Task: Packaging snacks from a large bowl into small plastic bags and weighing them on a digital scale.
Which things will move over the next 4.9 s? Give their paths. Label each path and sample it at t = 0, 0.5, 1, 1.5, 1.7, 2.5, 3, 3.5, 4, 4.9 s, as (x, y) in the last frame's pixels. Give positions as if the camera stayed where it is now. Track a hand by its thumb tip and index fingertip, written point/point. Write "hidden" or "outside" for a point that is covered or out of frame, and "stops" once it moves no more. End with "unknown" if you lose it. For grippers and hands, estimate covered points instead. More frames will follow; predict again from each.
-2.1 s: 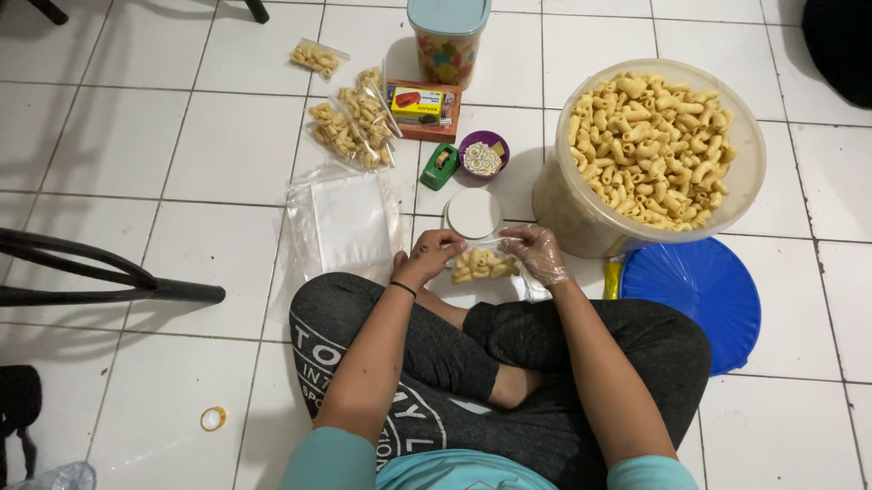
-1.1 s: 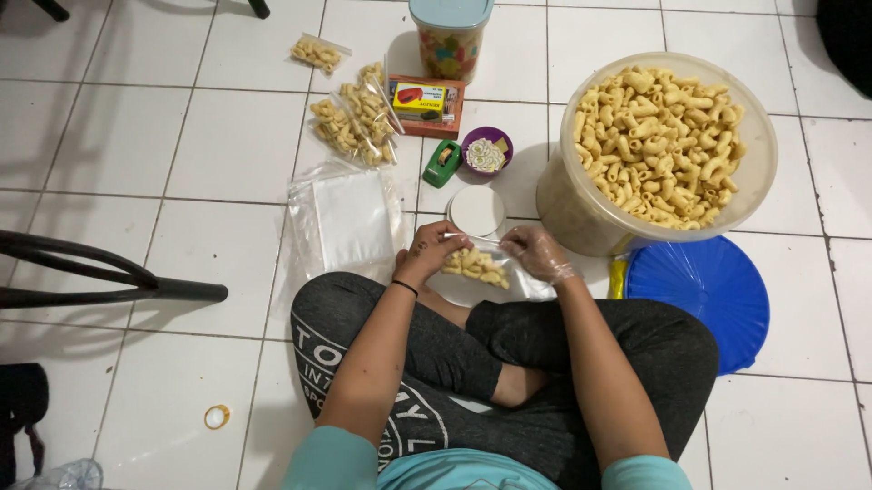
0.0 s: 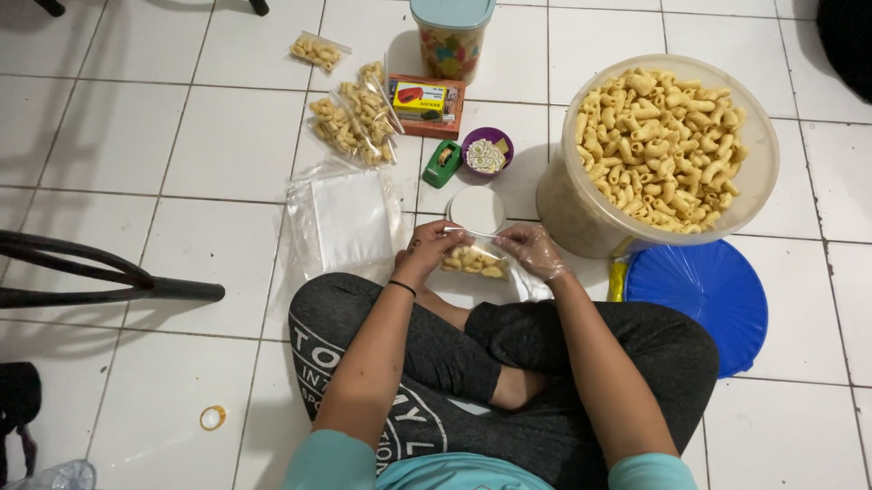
small clear bag filled with snacks: (476, 257) (480, 238) (477, 233) (474, 236) (475, 235) (473, 235) (474, 236) (473, 237) (474, 238) (474, 230)
green tape dispenser: (441, 163) (441, 163) (448, 158) (448, 156) (441, 156) (428, 148) stops
left hand: (467, 235)/(468, 231) (441, 199)/(438, 194) (443, 161)/(434, 166) (442, 161)/(439, 165) (435, 166)/(434, 168) (427, 173)/(428, 173) (432, 167)/(432, 172) (432, 172)/(431, 174) (428, 174)/(430, 178) (446, 162)/(445, 162)
right hand: (491, 243)/(490, 239) (494, 228)/(493, 225) (489, 223)/(489, 221) (487, 226)/(485, 223) (487, 224)/(486, 222) (486, 225)/(485, 223) (485, 226)/(484, 224) (487, 226)/(486, 225) stops

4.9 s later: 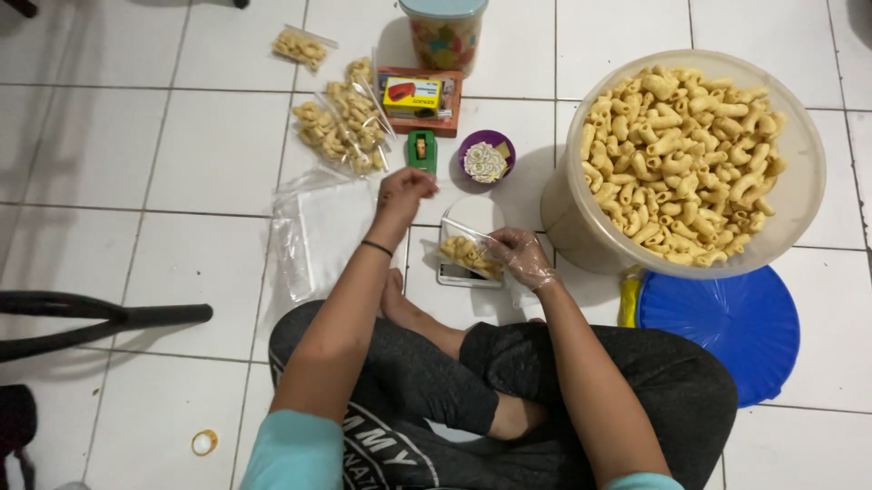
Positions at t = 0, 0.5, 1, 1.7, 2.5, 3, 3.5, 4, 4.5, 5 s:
small clear bag filled with snacks: (469, 250) (478, 254) (478, 253) (476, 249) (476, 246) (479, 257) (479, 264) (471, 271) (473, 263) (451, 253)
left hand: (436, 179)/(436, 178) (478, 241)/(480, 238) (478, 244)/(481, 243) (474, 244)/(479, 244) (473, 249)/(460, 264) (475, 251)/(476, 248) (470, 253)/(468, 256) (467, 259)/(469, 260) (453, 242)/(455, 240) (386, 227)/(389, 224)
right hand: (485, 240)/(484, 236) (488, 245)/(486, 238) (488, 244)/(487, 237) (486, 245)/(484, 238) (492, 241)/(489, 233) (480, 253)/(479, 246) (489, 257)/(491, 244) (498, 256)/(501, 252) (504, 249)/(503, 251) (477, 243)/(480, 244)

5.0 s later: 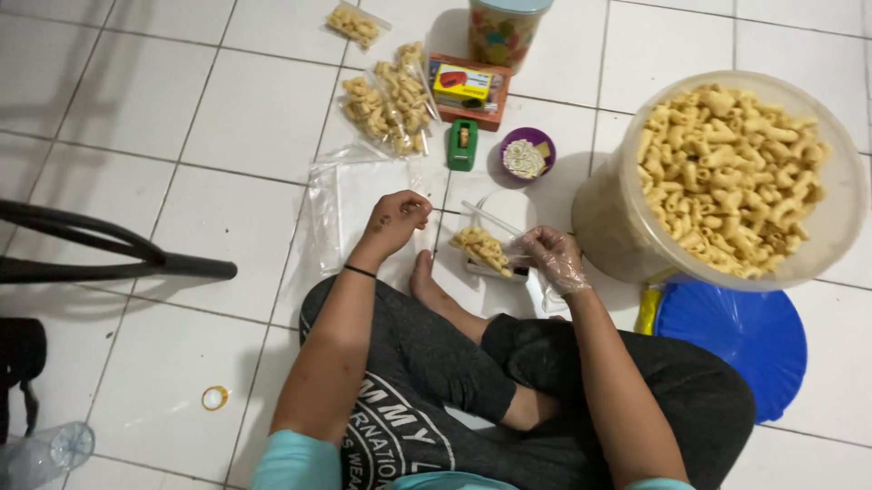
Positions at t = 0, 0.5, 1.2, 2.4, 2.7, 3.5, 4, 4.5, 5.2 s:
small clear bag filled with snacks: (485, 245) (443, 156) (387, 55) stops
stack of empty plastic bags: (365, 208) (365, 208) (365, 208) (365, 208) (392, 197) (391, 179) (395, 179) (390, 195) (380, 212)
left hand: (428, 210)/(431, 207) (418, 176)/(410, 169) (447, 196)/(445, 194) (435, 175)/(437, 177) (382, 163)/(365, 149) (350, 167)/(389, 158) (372, 177)/(394, 168) (376, 183)/(394, 184) (365, 190)/(361, 194)
right hand: (515, 237)/(517, 239) (464, 156)/(469, 160) (432, 237)/(434, 236) (408, 213)/(404, 206) (418, 213)/(413, 204) (408, 233)/(398, 193) (406, 250)/(400, 214) (406, 246)/(411, 242) (418, 265)/(415, 267)

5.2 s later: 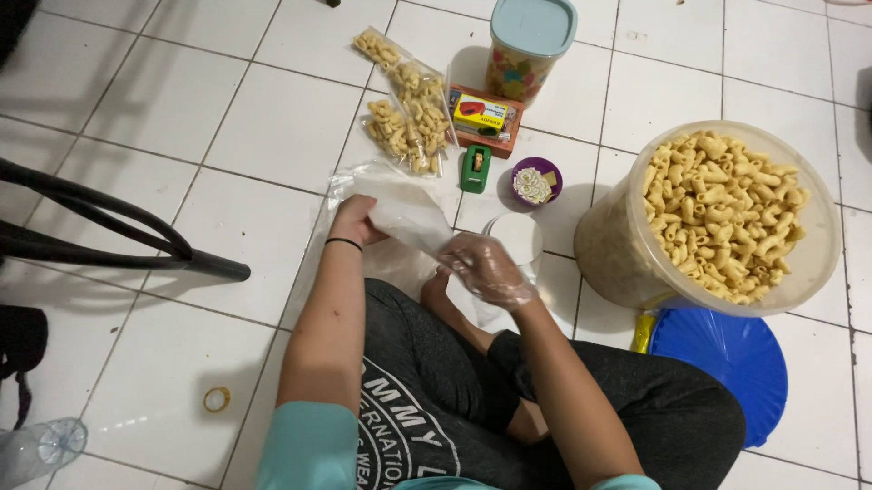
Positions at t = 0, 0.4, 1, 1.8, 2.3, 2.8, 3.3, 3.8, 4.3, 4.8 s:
stack of empty plastic bags: (399, 215) (382, 228) stops
single empty clear plastic bag: (429, 234) (461, 234) (412, 230) (469, 257) (518, 258) (533, 284) (563, 264) (542, 267) (547, 265) (526, 238)
left hand: (385, 195)/(379, 200) (362, 203)/(334, 199) (378, 215)/(382, 224) (353, 230)/(356, 234) (469, 250)/(473, 197) (485, 264)/(488, 265) (363, 214)/(358, 207) (401, 206)/(361, 180) (504, 242)/(512, 246) (492, 240)/(481, 244)
right hand: (438, 262)/(435, 264) (484, 228)/(476, 228) (397, 261)/(401, 260) (454, 226)/(452, 228) (556, 255)/(550, 258) (558, 262)/(551, 263) (589, 251)/(583, 254) (576, 253)/(572, 258) (592, 245)/(585, 251) (564, 239)/(568, 240)

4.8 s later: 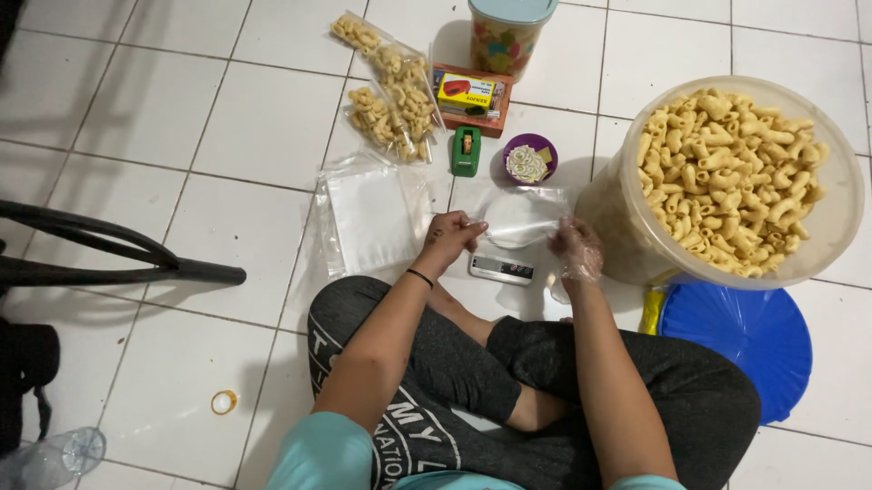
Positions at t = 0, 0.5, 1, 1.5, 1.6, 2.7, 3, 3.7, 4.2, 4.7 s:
single empty clear plastic bag: (520, 220) (506, 227) (510, 233) (509, 237) (512, 236) (537, 255) (547, 265) (550, 250) (533, 255) (535, 252)
left hand: (485, 225)/(474, 230) (493, 229)/(473, 247) (502, 241)/(502, 244) (500, 254)/(502, 258) (495, 258)/(498, 265) (526, 274)/(518, 289) (536, 284)/(528, 296) (533, 283)/(523, 305) (525, 282)/(519, 292) (529, 275)/(531, 251)
right hand: (562, 218)/(566, 219) (498, 253)/(510, 228) (511, 254)/(511, 239) (520, 243)/(517, 242) (523, 242)/(519, 237) (532, 259)/(530, 246) (546, 237)/(533, 255) (554, 219)/(549, 217) (513, 251)/(530, 235) (512, 257)/(529, 221)

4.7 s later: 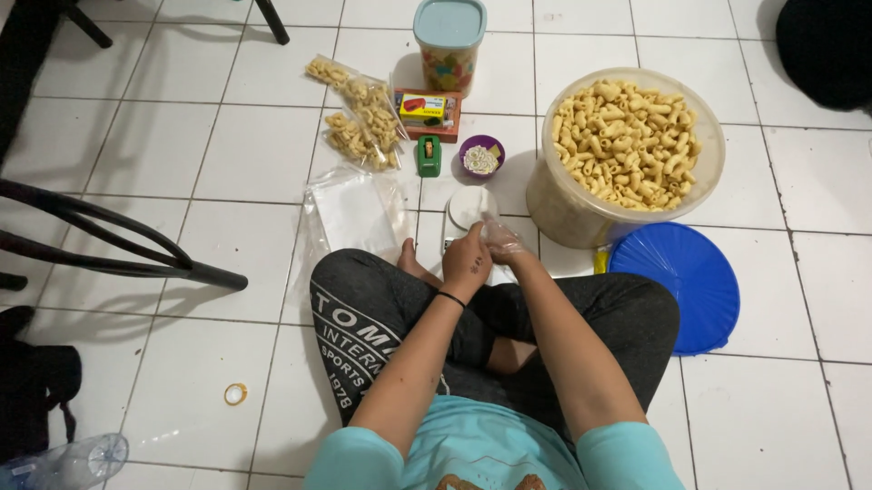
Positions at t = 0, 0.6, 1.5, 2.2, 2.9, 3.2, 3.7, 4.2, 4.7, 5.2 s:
single empty clear plastic bag: (488, 231) (494, 250) (486, 263) (495, 230) (503, 203) (510, 195) (520, 193) stops
left hand: (480, 244)/(480, 226) (484, 236)/(483, 237) (473, 235)/(478, 232) (474, 218)/(477, 208) (482, 193)/(480, 206) (481, 188)/(480, 194) (503, 174)/(507, 178) (499, 171)/(504, 171) (494, 165)/(503, 164) (499, 169)/(509, 166)
right hand: (473, 242)/(484, 210) (488, 243)/(493, 242) (483, 251)/(476, 242) (510, 212)/(514, 213) (561, 162)/(562, 155) (575, 169)/(610, 126) (578, 157)/(584, 146) (595, 158)/(583, 147) (599, 162)/(607, 151) (595, 167)/(608, 146)

